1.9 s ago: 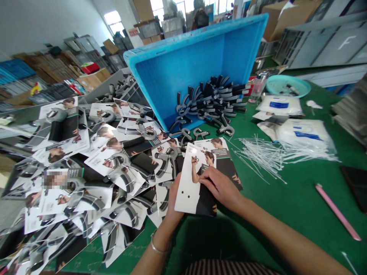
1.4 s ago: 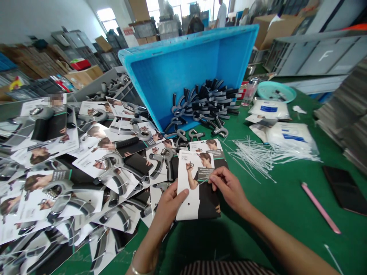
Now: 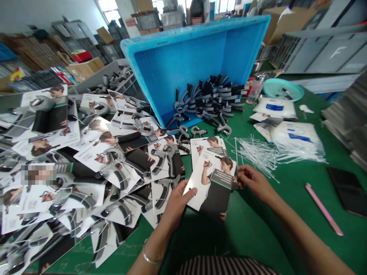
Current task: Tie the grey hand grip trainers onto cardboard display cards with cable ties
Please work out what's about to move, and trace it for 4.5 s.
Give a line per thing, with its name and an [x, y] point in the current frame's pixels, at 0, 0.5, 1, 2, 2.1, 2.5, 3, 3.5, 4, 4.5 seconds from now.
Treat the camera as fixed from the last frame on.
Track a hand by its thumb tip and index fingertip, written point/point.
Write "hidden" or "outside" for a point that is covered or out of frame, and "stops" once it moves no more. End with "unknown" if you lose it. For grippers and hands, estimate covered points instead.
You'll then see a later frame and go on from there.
printed cardboard display card: [210, 183] [204, 183] [209, 186] [213, 176] [213, 176] [215, 176] [208, 184] [226, 244] [226, 245] [226, 249]
white cable tie: [237, 163] [245, 167] [236, 167] [208, 197] [206, 200] [210, 201] [214, 198] [215, 192] [226, 212] [210, 215]
left hand: [197, 188]/[196, 182] [191, 188]/[188, 177] [196, 181]/[194, 172] [207, 197]/[207, 200] [198, 188]/[198, 183] [193, 170]/[191, 163] [187, 182]/[187, 178] [210, 210]/[217, 211] [207, 212]/[213, 212] [208, 214]/[213, 214]
right hand: [236, 173]/[237, 172] [250, 168]/[249, 165] [238, 167]/[238, 167] [211, 192]/[212, 198] [211, 190]/[213, 196] [215, 192]/[216, 198] [215, 193]/[216, 197] [212, 198]/[213, 202] [221, 211]/[216, 211] [216, 221]/[210, 222]

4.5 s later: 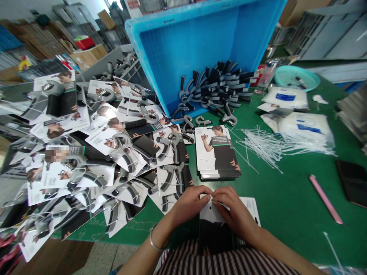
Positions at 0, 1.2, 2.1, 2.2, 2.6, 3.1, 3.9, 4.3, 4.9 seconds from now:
printed cardboard display card: [227, 226] [227, 228] [232, 234] [233, 234] [232, 237] [230, 237] [228, 236] [227, 235] [226, 244]
white cable tie: [212, 198] [219, 203] [222, 204] [221, 205] [218, 211] [214, 210] [213, 208] [213, 204] [211, 207]
left hand: [210, 196]/[216, 197] [208, 213]/[205, 209] [214, 216]/[220, 222] [215, 218]/[220, 223] [213, 215]/[216, 219] [210, 215]/[209, 211] [213, 217]/[215, 211] [214, 220]/[215, 208] [214, 222]/[213, 213]
right hand: [218, 203]/[213, 203] [216, 204]/[214, 205] [219, 207]/[217, 209] [219, 209]/[217, 209] [217, 212]/[215, 214] [213, 213]/[212, 212] [213, 211]/[212, 210] [211, 207]/[211, 206] [210, 210]/[209, 209]

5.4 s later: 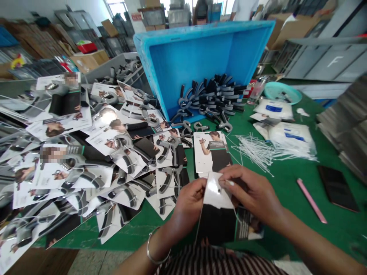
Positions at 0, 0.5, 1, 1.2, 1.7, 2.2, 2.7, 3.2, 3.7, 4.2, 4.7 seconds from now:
printed cardboard display card: [227, 212] [210, 226] [201, 228] [202, 228] [208, 199] [214, 157] stops
grey hand grip trainer: [224, 124] [224, 124] [224, 124] [224, 124] [224, 124] [225, 122] [240, 123] [210, 141] [211, 156] stops
white cable tie: hidden hidden hidden hidden [199, 203] [211, 159] [209, 161] hidden hidden hidden hidden
white cable tie: [231, 199] [214, 220] [208, 219] [202, 221] [191, 203] [207, 168] [211, 171] hidden hidden hidden hidden
left hand: [219, 199]/[218, 193] [202, 209]/[207, 208] [192, 209]/[192, 201] [182, 203]/[186, 196] [190, 190]/[189, 179] [200, 165]/[197, 160] [191, 150]/[192, 137] [200, 141]/[204, 132] [206, 143]/[210, 143] [214, 149]/[216, 149] [213, 151]/[215, 150]
right hand: [223, 184]/[220, 184] [209, 201]/[208, 204] [201, 212]/[200, 207] [200, 213]/[195, 211] [219, 192]/[216, 190] [227, 128]/[227, 125] [248, 110]/[249, 117] [214, 136]/[213, 138] [219, 159]/[214, 156] [216, 158]/[214, 159] [216, 150]/[217, 153]

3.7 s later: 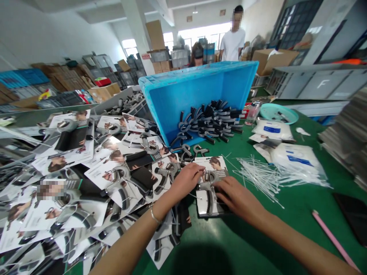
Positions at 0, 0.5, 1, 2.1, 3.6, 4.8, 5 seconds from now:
left hand: [204, 173]/[208, 172] [213, 179]/[215, 180] [212, 181]/[214, 180] [211, 182]/[213, 182] [199, 204]/[198, 201] [202, 206]/[204, 204] [203, 207]/[206, 206]
right hand: [218, 192]/[213, 187] [216, 189]/[213, 191] [215, 181]/[216, 183] [215, 187]/[214, 192] [211, 204]/[211, 207] [210, 206]/[209, 208] [208, 207]/[208, 209]

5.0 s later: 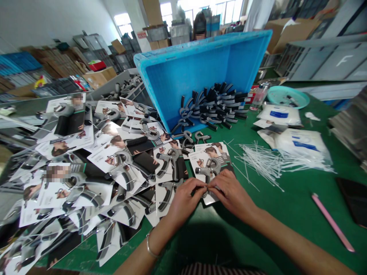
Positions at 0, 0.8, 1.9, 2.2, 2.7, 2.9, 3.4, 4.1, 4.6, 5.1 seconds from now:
printed cardboard display card: [213, 176] [212, 177] [212, 176] [212, 176] [212, 175] [212, 175] [211, 176] [211, 177] [213, 176] [74, 114]
grey hand grip trainer: [211, 173] [212, 172] [212, 173] [212, 172] [211, 172] [212, 171] [211, 172] [212, 173] [212, 173] [72, 114]
left hand: [204, 189]/[207, 188] [206, 191]/[206, 183] [204, 190]/[204, 182] [205, 191]/[206, 185] [204, 190]/[206, 185] [203, 190]/[206, 182] [198, 192]/[199, 195] [214, 195]/[211, 181] [202, 188]/[205, 181] [90, 117]/[82, 109]
right hand: [209, 189]/[209, 190] [214, 191]/[214, 193] [215, 189]/[214, 191] [213, 191]/[211, 192] [210, 190]/[209, 191] [208, 193]/[206, 191] [208, 192]/[207, 193] [217, 189]/[214, 191] [239, 182]/[233, 182] unknown

